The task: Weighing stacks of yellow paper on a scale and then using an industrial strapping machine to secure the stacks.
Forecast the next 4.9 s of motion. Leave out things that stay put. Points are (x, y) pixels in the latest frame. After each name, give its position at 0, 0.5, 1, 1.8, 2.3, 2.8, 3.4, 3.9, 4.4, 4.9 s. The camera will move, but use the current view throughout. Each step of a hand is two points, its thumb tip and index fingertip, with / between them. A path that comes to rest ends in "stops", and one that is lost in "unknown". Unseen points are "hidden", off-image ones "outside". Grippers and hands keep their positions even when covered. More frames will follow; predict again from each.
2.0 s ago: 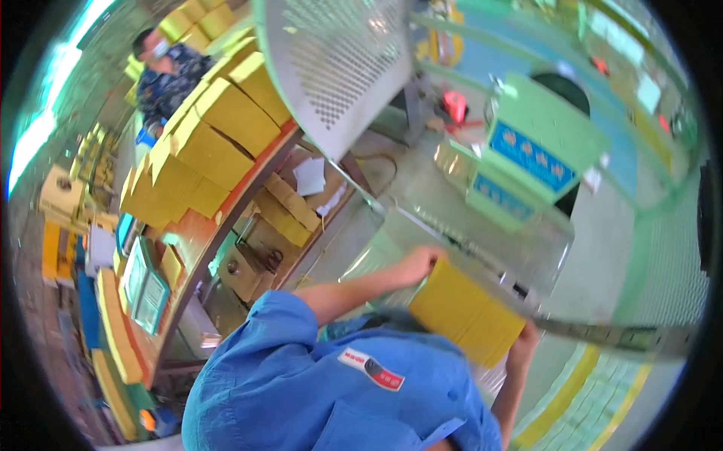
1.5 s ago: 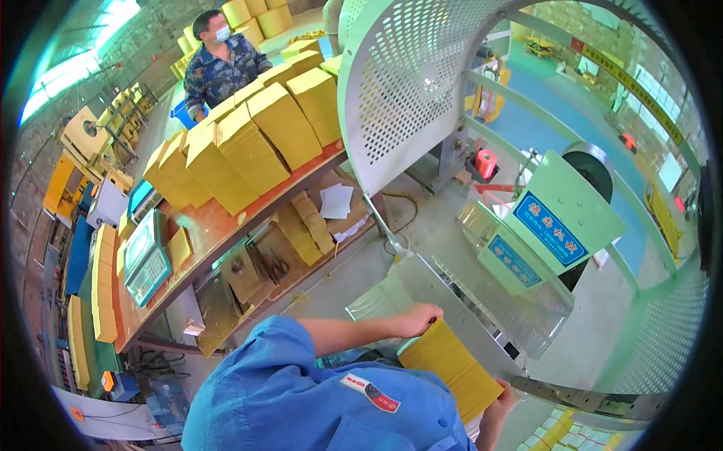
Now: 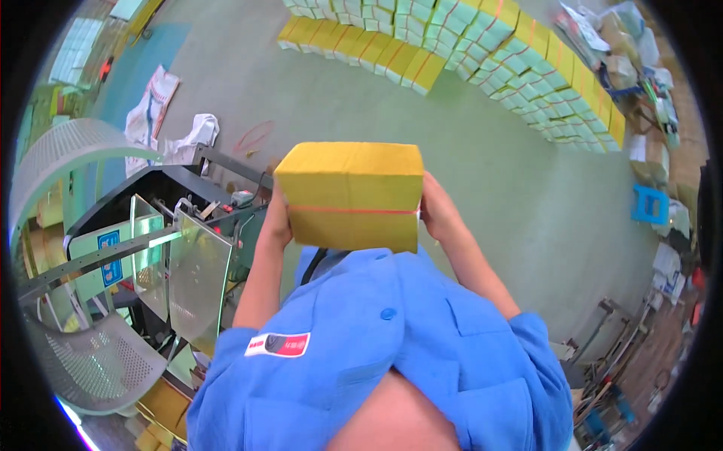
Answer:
yellow paper stack with red strap: (350, 196) (452, 80) (474, 53) (448, 74) (445, 78) (445, 73) hidden hidden hidden hidden
left hand: (276, 179)/(300, 176) (401, 88)/(411, 101) (440, 98)/(437, 108) (447, 104)/(436, 113) (444, 107)/(433, 111) (391, 162)/(378, 170) (486, 275)/(475, 278) (420, 336)/(418, 333) (392, 369)/(396, 365) (306, 444)/(306, 441)
right hand: (410, 175)/(398, 172) (490, 108)/(473, 112) (488, 90)/(480, 98) (459, 84)/(461, 81) (453, 96)/(456, 100) (459, 116)/(451, 118) (455, 147)/(451, 147) (365, 220)/(366, 219) (286, 267)/(287, 267) (300, 342)/(300, 336)

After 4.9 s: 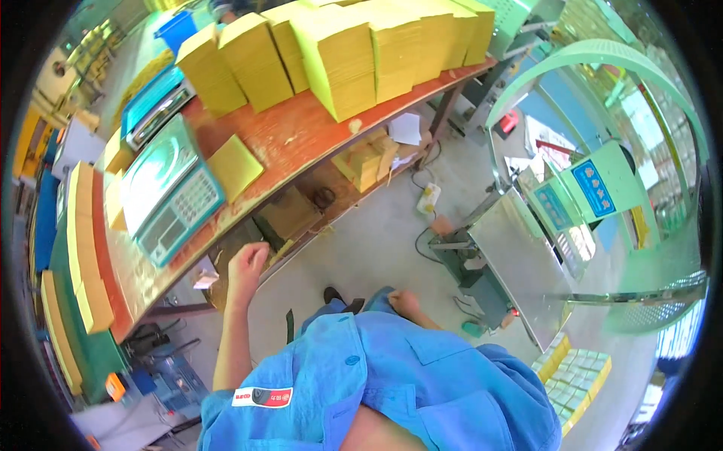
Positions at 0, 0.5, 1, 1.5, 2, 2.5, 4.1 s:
white paper sheet: hidden hidden hidden (382, 160) (352, 202) (343, 215) (316, 38)
white paper sheet: (404, 129) (404, 129) (404, 129) (404, 129) (408, 146) (419, 141) (379, 184)
left hand: (263, 252)/(266, 251) (295, 165)/(300, 174) (280, 166)/(284, 175) (377, 166)/(375, 170) (345, 197)/(339, 204) (334, 211)/(330, 220) (297, 29)/(280, 24)
right hand: (393, 298)/(394, 297) (422, 178)/(418, 185) (415, 147)/(419, 150) (390, 182)/(390, 177) (407, 149)/(412, 157) (422, 151)/(425, 158) (400, 193)/(400, 196)

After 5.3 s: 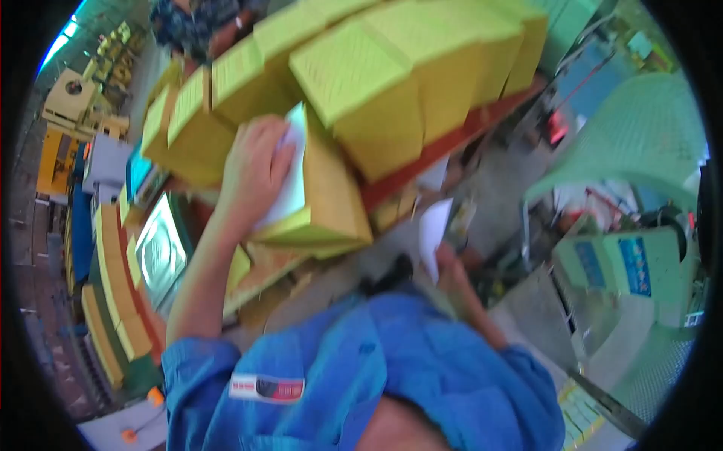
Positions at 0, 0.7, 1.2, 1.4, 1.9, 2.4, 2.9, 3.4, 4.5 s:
yellow paper stack: (314, 192) (310, 207) (298, 226) (363, 276) (520, 346) (509, 341) (505, 343) (508, 345) (533, 334)
white paper sheet: (289, 169) (279, 186) (406, 290) (445, 319) (505, 361) hidden hidden hidden (524, 327)
white paper sheet: (434, 235) (363, 241) (371, 274) (452, 352) (571, 394) (569, 380) hidden hidden hidden
left hand: (288, 145)/(285, 126) (288, 155)/(292, 133) (280, 228)/(286, 194) (363, 294)/(366, 261) (523, 342)/(530, 324) (522, 337)/(524, 324) (516, 336)/(514, 326) (513, 330)/(515, 325) (527, 329)/(531, 319)
right hand: (435, 258)/(430, 257) (378, 245)/(365, 234) (391, 276)/(383, 266) (465, 342)/(459, 333) (562, 390)/(560, 382) (555, 381)/(553, 372) (546, 379)/(545, 373) (553, 381)/(555, 375) (564, 389)/(569, 377)

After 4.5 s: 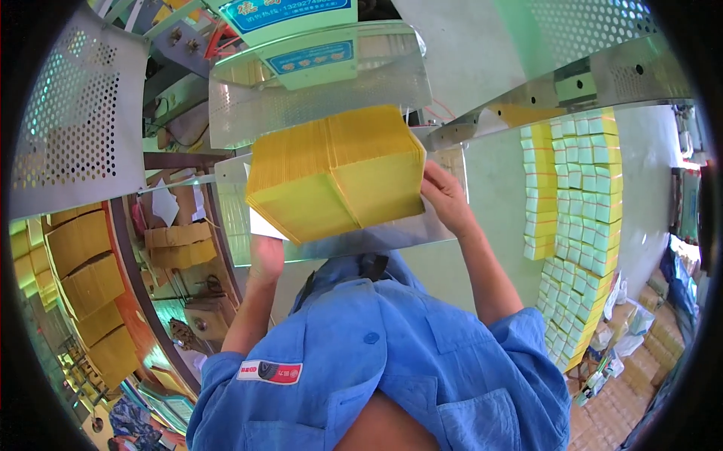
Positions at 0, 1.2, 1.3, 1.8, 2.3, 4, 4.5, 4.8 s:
yellow paper stack: (337, 175) (377, 159) (374, 159) (377, 159) (379, 159) (382, 157) (353, 186) (352, 182)
white paper sheet: (261, 216) (315, 214) (311, 212) (297, 190) (310, 188) hidden hidden (264, 180)
left hand: (259, 218)/(268, 198) (336, 223)/(312, 169) (337, 220)/(311, 167) (306, 215)/(304, 187) (332, 200)/(308, 151) (303, 182)/(303, 161) (264, 183)/(292, 181) (277, 183)/(291, 174)
right hand: (417, 182)/(407, 163) (380, 196)/(367, 168) (324, 180)/(307, 148) unknown

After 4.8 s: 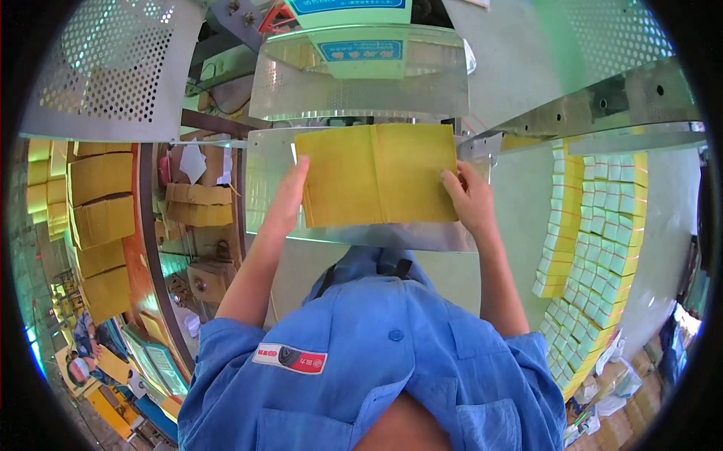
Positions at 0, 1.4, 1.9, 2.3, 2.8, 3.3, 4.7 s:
yellow paper stack: (377, 175) (403, 168) (402, 168) (405, 169) (405, 169) (373, 168) (387, 171)
white paper sheet: (294, 154) hidden (319, 149) (323, 146) (324, 138) (293, 139) hidden
left hand: (306, 159)/(321, 156) (347, 163)/(339, 153) (333, 159)/(341, 153) (321, 160)/(340, 161) (325, 151)/(336, 154) (297, 152)/(314, 155) (309, 153)/(325, 153)
right hand: (444, 177)/(452, 169) (421, 165)/(416, 140) (487, 185)/(487, 167) (489, 174)/(477, 174) (484, 169)/(475, 175) (452, 174)/(448, 181) (465, 177)/(457, 174)

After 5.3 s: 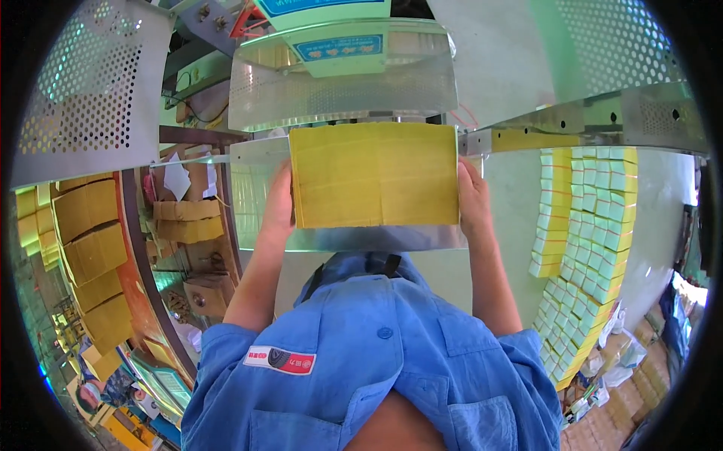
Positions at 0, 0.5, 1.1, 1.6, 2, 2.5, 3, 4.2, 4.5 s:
yellow paper stack: (375, 176) (377, 176) (371, 169) (374, 114) (376, 115) (378, 119) (390, 118) (338, 168) (337, 171)
left hand: (293, 164)/(311, 158) (293, 161)/(317, 155) (295, 155)/(323, 148) (301, 104)/(323, 100) (318, 114)/(325, 102) (317, 118)/(327, 116) (345, 114)/(352, 111) (271, 179)/(291, 176) (271, 181)/(287, 178)
right hand: (459, 166)/(448, 160) (461, 170)/(446, 163) (448, 159)/(437, 145) (446, 110)/(432, 107) (449, 112)/(437, 104) (445, 115)/(432, 111) (448, 113)/(436, 113) (411, 156)/(409, 148) (410, 152)/(409, 147)

